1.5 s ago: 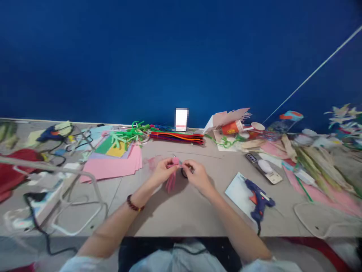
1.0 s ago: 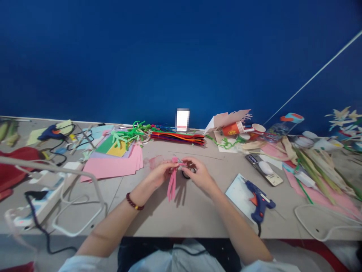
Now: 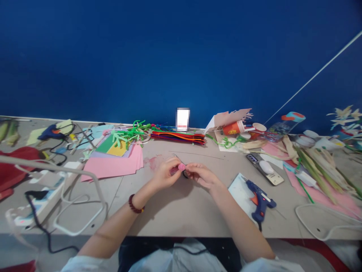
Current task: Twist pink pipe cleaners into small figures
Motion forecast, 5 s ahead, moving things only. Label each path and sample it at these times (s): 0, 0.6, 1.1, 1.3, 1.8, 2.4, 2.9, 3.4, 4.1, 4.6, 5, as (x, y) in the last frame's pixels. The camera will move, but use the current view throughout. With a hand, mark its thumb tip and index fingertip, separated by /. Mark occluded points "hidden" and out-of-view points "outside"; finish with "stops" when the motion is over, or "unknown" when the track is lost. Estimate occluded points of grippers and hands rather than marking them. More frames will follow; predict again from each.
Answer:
pink pipe cleaner figure: (180, 168) (174, 173) (175, 173) (175, 173) (175, 168) (180, 167) (181, 169) stops
left hand: (183, 170)/(185, 171) (178, 164)/(177, 164) (181, 165)/(179, 166) (183, 165)/(180, 165) (182, 165)/(180, 164) (181, 162)/(181, 160) (183, 166)/(183, 165) (181, 163)/(181, 162) stops
right hand: (186, 169)/(186, 171) (187, 167)/(180, 164) (187, 165)/(182, 164) (187, 164)/(182, 164) (186, 164)/(182, 164) (187, 163)/(185, 159) (185, 165)/(183, 167) (188, 163)/(184, 162) stops

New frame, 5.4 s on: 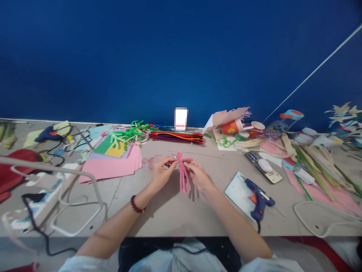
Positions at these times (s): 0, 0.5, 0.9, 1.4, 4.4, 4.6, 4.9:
pink pipe cleaner figure: (182, 167) (183, 161) (180, 164) (178, 164) (187, 144) stops
left hand: (178, 162)/(179, 161) (174, 157)/(179, 158) (178, 161)/(178, 162) (177, 162)/(176, 164) (187, 139)/(186, 140) stops
right hand: (184, 162)/(183, 163) (184, 162)/(185, 163) (181, 164)/(182, 166) (180, 166)/(179, 166) (201, 148)/(197, 149) (199, 148)/(198, 150) (201, 146)/(199, 148)

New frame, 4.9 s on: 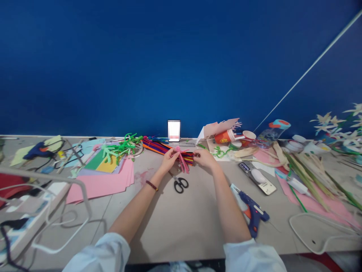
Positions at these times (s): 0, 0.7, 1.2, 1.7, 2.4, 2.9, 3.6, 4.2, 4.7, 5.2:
pink pipe cleaner figure: (181, 156) (180, 157) (173, 153) (169, 153) (157, 147) (167, 155) stops
yellow pipe cleaner: hidden (219, 140) (201, 156) (199, 157) (174, 154) stops
left hand: (181, 152)/(180, 153) (180, 152)/(179, 153) (176, 148)/(174, 147) (172, 148)/(171, 147) (158, 141)/(157, 142) (169, 147)/(168, 150) stops
right hand: (195, 158)/(193, 160) (255, 134)/(257, 133) (232, 132)/(235, 132) (229, 130)/(231, 132) (195, 150)/(196, 150) (191, 165)/(192, 167) (190, 156)/(188, 156) (190, 161)/(195, 165) (190, 156)/(186, 155) (192, 154)/(186, 147)

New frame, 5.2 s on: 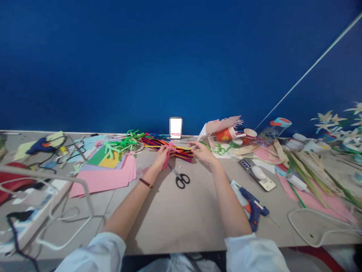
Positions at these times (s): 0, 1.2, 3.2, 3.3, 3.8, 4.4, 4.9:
pink pipe cleaner figure: (169, 152) (169, 152) (176, 150) (176, 151) (176, 151) (170, 152) (178, 151)
straight pink pipe cleaner: hidden hidden hidden hidden (213, 138) (190, 167) (180, 210)
purple pipe cleaner: hidden hidden (204, 147) (205, 148) (209, 157) stops
right hand: (194, 151)/(187, 144) (193, 156)/(194, 159) (221, 146)/(220, 147) (223, 143)/(221, 145) (230, 133)/(229, 134) (241, 132)/(240, 134) (205, 160)/(204, 155)

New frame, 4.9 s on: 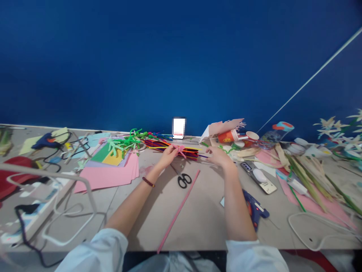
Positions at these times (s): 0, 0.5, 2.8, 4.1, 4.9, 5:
right hand: (207, 160)/(206, 156) (200, 153)/(197, 155) (193, 151)/(191, 152) (198, 152)/(197, 152) (191, 152)/(189, 152) (194, 153)/(192, 153)

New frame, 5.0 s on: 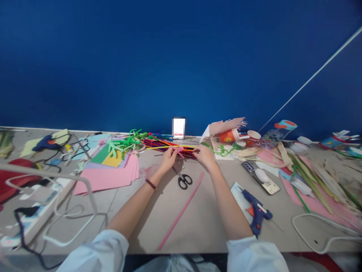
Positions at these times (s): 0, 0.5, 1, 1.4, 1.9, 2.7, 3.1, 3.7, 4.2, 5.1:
pink pipe cleaner figure: (179, 150) (179, 151) (184, 146) (187, 145) (181, 155) (179, 157) (177, 156) (188, 161) (180, 166) (177, 176)
blue glue gun with orange trigger: (257, 210) (257, 210) (257, 210) (257, 210) (257, 210) (257, 210) (257, 210) (257, 210) (258, 210) (263, 205)
left hand: (177, 150)/(177, 152) (177, 150)/(177, 152) (180, 148)/(182, 147) (186, 149)/(187, 146) (185, 148)/(183, 143) (184, 147)/(186, 147) (183, 146)/(183, 148) (188, 149)/(190, 150) (185, 155)/(186, 157) (177, 170)/(176, 168)
right hand: (194, 153)/(192, 153) (193, 152)/(191, 153) (187, 144)/(186, 143) (189, 144)/(188, 140) (189, 145)/(187, 141) (187, 145)/(188, 146) (185, 146)/(185, 146) (239, 202)/(237, 197) (248, 213)/(256, 223) (254, 207)/(252, 203)

